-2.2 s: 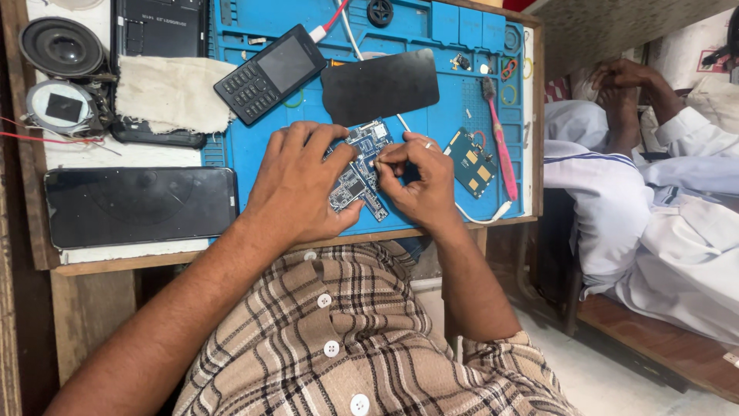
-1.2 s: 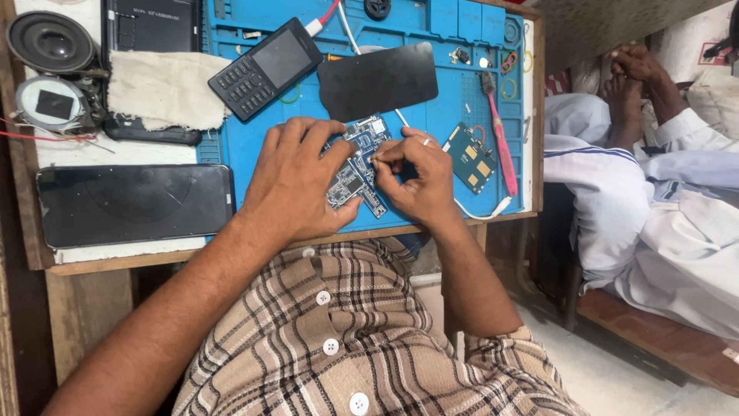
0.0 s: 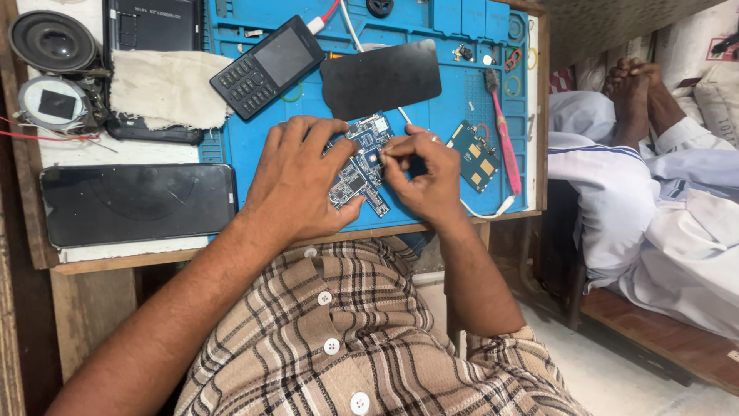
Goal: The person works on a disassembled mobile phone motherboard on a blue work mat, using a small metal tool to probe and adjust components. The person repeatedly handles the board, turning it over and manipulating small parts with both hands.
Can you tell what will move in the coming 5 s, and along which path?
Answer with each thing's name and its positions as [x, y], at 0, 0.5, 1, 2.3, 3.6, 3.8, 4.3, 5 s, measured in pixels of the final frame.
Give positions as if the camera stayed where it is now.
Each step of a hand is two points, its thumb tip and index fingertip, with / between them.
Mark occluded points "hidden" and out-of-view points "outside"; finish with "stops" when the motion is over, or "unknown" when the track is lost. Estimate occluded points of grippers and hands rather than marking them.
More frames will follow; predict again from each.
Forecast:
small thin metal tool: [381, 153] [378, 156] [378, 155] [375, 156] [407, 137] [400, 136] [382, 133] [374, 152]
left hand: [355, 199]/[351, 147] [354, 199]/[350, 148] [354, 200]/[351, 146] [354, 200]/[350, 147] [354, 207]/[354, 146] [348, 200]/[350, 135] [355, 198]/[357, 132] [352, 211]/[338, 133]
right hand: [385, 159]/[393, 155] [384, 160]/[391, 158] [380, 162]/[389, 158] [379, 161]/[386, 158] [409, 141]/[417, 137] [400, 138]/[405, 130] [385, 141]/[392, 133] [382, 156]/[386, 148]

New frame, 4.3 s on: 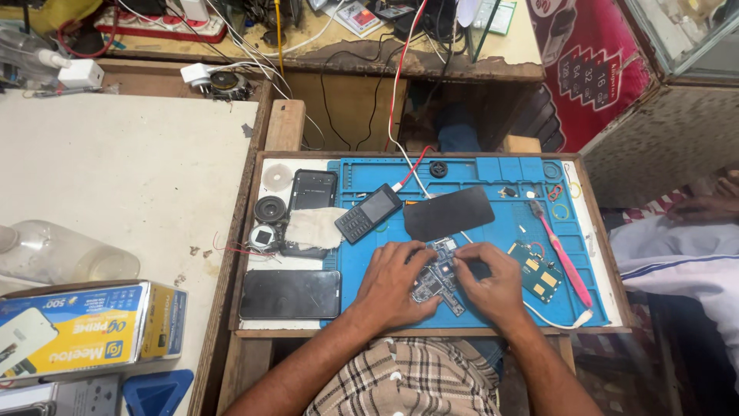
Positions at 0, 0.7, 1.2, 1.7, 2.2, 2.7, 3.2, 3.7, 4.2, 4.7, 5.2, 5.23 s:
small thin metal tool: [454, 257] [450, 271] [430, 285] stops
left hand: [434, 304]/[433, 255] [433, 314]/[421, 256] [432, 310]/[426, 263] [432, 307]/[426, 264] stops
right hand: [457, 262]/[461, 256] [456, 273]/[459, 267] [436, 291]/[439, 286] stops

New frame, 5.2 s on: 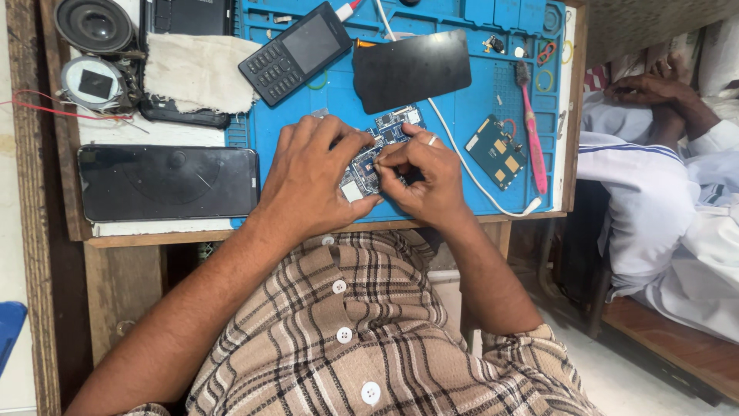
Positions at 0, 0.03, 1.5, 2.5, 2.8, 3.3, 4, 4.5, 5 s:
blue phone motherboard: [373, 159] [372, 159] [382, 156] [372, 151] [370, 146] [369, 151] [372, 144] [369, 152] [371, 153]
small thin metal tool: [375, 163] [372, 163] [423, 136] [400, 131] [393, 127] [389, 128] [391, 128] [383, 145] [376, 162]
left hand: [373, 198]/[369, 141] [373, 198]/[368, 140] [376, 197]/[376, 118] [369, 193]/[368, 106] [367, 193]/[368, 107] [367, 195]/[368, 109] [370, 193]/[371, 109] [367, 194]/[369, 104] [371, 199]/[370, 114]
right hand: [380, 170]/[387, 165] [380, 170]/[387, 166] [425, 137]/[437, 136] [405, 128]/[410, 118] [400, 130]/[404, 118] [396, 135]/[398, 121] [399, 134]/[402, 121] [389, 140]/[392, 127] [383, 165]/[387, 160]

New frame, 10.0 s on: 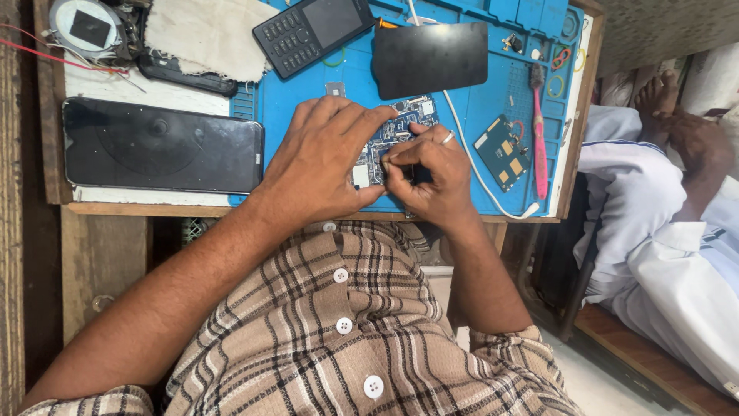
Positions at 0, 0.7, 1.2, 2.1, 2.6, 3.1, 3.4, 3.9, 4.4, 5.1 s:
blue phone motherboard: [383, 144] [383, 145] [396, 146] [400, 147] [395, 145] [394, 129] [398, 135] [398, 139] [409, 143] [410, 147]
small thin metal tool: [386, 162] [387, 164] [433, 133] [441, 129] [421, 135] [401, 139] [415, 133] [428, 132] [424, 122] [423, 158]
left hand: [383, 184]/[392, 109] [383, 185]/[393, 109] [383, 192]/[404, 113] [389, 193]/[402, 112] [391, 184]/[382, 98] [391, 176]/[380, 82] [375, 191]/[394, 86] [366, 196]/[392, 105] [394, 208]/[395, 117] [379, 206]/[403, 122]
right hand: [389, 166]/[398, 164] [389, 163]/[400, 163] [436, 136]/[450, 137] [440, 134]/[453, 130] [423, 141]/[434, 134] [408, 146]/[412, 137] [421, 143]/[425, 131] [433, 141]/[438, 130] [429, 133]/[434, 119] [425, 161]/[433, 156]

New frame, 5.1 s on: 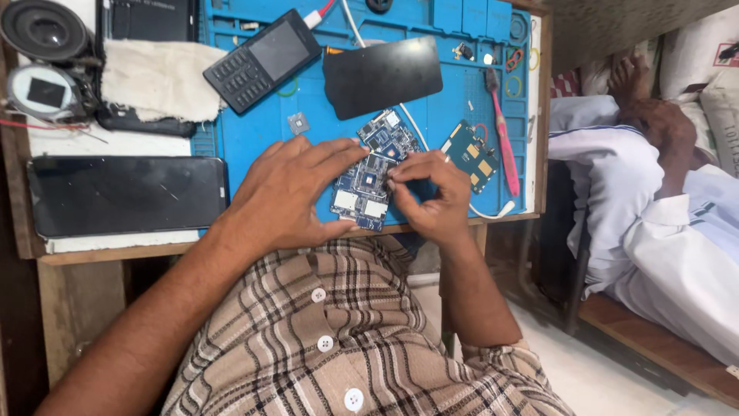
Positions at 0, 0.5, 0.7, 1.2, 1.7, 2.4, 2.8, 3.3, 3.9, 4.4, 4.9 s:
small thin metal tool: [388, 179] [374, 173] [372, 173] [371, 178] [374, 174] stops
right hand: [390, 181]/[396, 176] [379, 176]/[385, 173] [378, 177]/[386, 176] [377, 180]/[385, 181] [379, 177]/[387, 179] [379, 178]/[386, 179] [378, 178]/[387, 179] [377, 184]/[384, 186] [378, 182]/[386, 182] [381, 174]/[387, 172] [382, 174]/[391, 170]

